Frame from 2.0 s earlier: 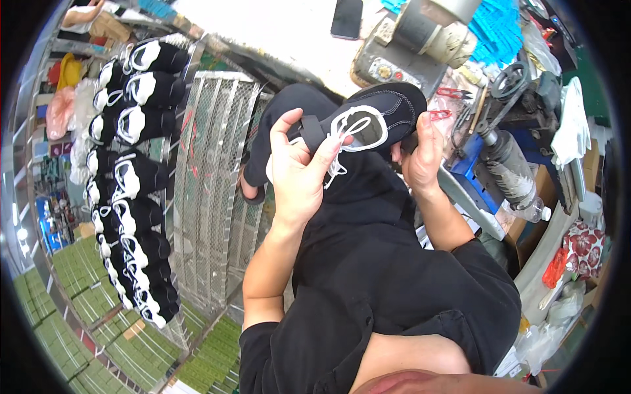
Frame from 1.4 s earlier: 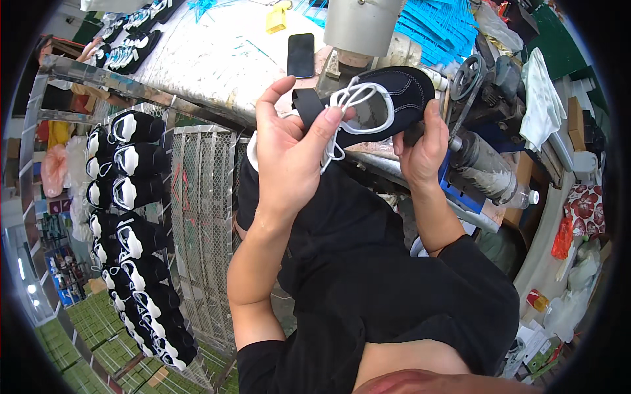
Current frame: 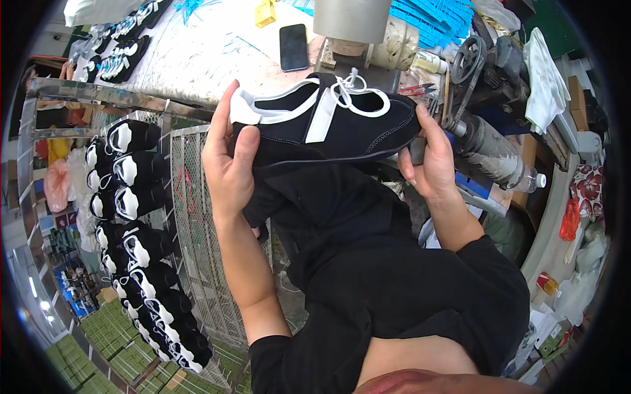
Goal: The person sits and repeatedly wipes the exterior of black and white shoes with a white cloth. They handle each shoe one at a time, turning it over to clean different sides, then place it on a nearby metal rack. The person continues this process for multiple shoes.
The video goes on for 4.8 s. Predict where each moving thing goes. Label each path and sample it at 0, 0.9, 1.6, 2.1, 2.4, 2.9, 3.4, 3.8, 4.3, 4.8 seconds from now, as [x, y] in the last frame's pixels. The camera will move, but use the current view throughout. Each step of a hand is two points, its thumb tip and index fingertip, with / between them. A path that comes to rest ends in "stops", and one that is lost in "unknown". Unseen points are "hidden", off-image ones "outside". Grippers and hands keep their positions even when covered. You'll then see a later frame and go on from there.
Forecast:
black shoe with white trim and laces: [323, 123] [344, 126] [387, 116] [401, 129] [418, 125] [368, 149] [332, 183] [327, 220] [309, 217] [312, 219]
small dark gray rubber block: [418, 151] [438, 167] [464, 175] hidden hidden hidden hidden hidden [339, 154] [326, 168]
left hand: [256, 123]/[233, 85] [255, 101]/[257, 70] [302, 68]/[312, 48] [300, 121]/[305, 90] [315, 116]/[319, 87] [312, 194]/[270, 146] [294, 229]/[265, 193] [287, 224]/[293, 213] [298, 197]/[277, 175] [297, 199]/[288, 193]
right hand: [425, 106]/[398, 109] [453, 128]/[422, 124] [488, 140]/[457, 132] [496, 172]/[495, 123] [511, 177]/[517, 124] [458, 165]/[460, 114] [407, 173]/[404, 135] [326, 169]/[321, 169] [335, 150]/[325, 148] [333, 157]/[325, 162]

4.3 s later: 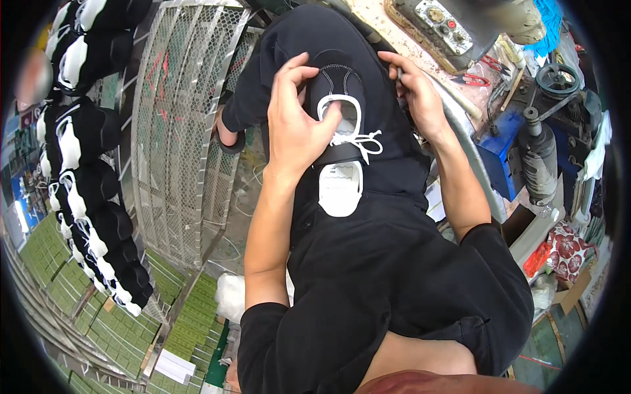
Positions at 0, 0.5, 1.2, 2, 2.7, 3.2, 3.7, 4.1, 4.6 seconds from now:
black shoe with white trim and laces: [339, 136] [342, 139] [348, 147] [359, 147] [363, 146] [364, 145] stops
small dark gray rubber block: [399, 75] [386, 82] [352, 101] [368, 95] [372, 99] [388, 100] [374, 97] [373, 90] [386, 108]
left hand: [330, 103]/[317, 63] [328, 104]/[322, 92] [336, 102]/[331, 97] [345, 97]/[340, 93] [350, 97]/[345, 93] [349, 94]/[344, 90] [355, 96]/[351, 92] stops
right hand: [401, 67]/[382, 60] [404, 73]/[386, 74] [354, 108]/[354, 97] [368, 95]/[362, 86] [370, 99]/[364, 90] [382, 98]/[375, 90] [367, 97]/[365, 88] [368, 99]/[371, 89] [373, 108]/[376, 96]

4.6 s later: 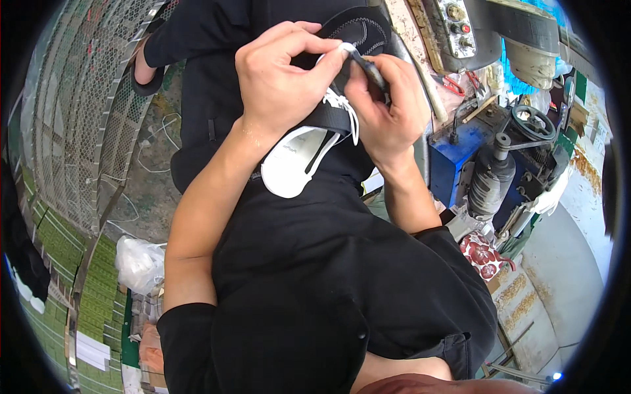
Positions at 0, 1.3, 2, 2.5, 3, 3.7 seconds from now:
small dark gray rubber block: [371, 75] [370, 47] [361, 53] [372, 76] [366, 52] [378, 57]
right hand: [351, 69]/[368, 56] [360, 55]/[375, 44] [349, 57]/[363, 42] [360, 73]/[372, 58] [358, 63]/[373, 50] [366, 64]/[382, 50]

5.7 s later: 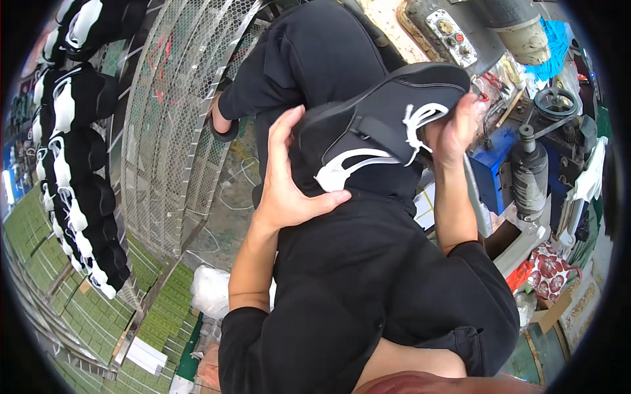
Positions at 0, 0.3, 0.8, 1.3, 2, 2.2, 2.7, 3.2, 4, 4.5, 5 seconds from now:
black shoe with white trim and laces: [380, 123] [395, 122] [391, 122] [382, 146] [329, 196] [334, 197] [335, 199] [337, 198] [339, 196] [340, 205] [342, 210]
small dark gray rubber block: hidden hidden [472, 92] [472, 92] [472, 92] [472, 92] [472, 92] [472, 92] [420, 151] hidden hidden
left hand: [343, 192]/[296, 108] [349, 168]/[320, 73] [338, 132]/[328, 100] [348, 89]/[366, 68] [356, 168]/[357, 167] [366, 165]/[368, 163] [371, 168]/[374, 163] [372, 168]/[373, 162] [370, 157]/[374, 151] [368, 167]/[380, 155] [376, 173]/[382, 160]
right hand: [466, 93]/[447, 68] [491, 124]/[475, 94] [463, 167]/[448, 124] [411, 103]/[412, 67] [377, 172]/[382, 156] [379, 170]/[382, 156] [384, 164]/[386, 159] [389, 157]/[392, 153] [422, 147]/[421, 135] [398, 179]/[385, 161] [428, 161]/[414, 147]

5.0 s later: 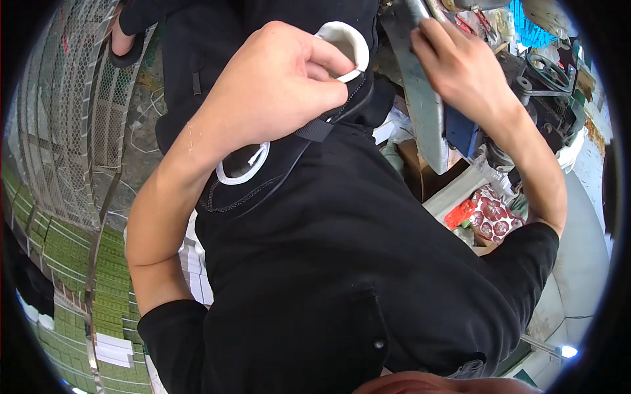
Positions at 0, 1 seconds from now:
black shoe with white trim and laces: [286, 143] [321, 68]
left hand: [342, 89]/[348, 71] [322, 128]/[345, 126]
right hand: [416, 82]/[405, 59] [558, 178]/[563, 180]

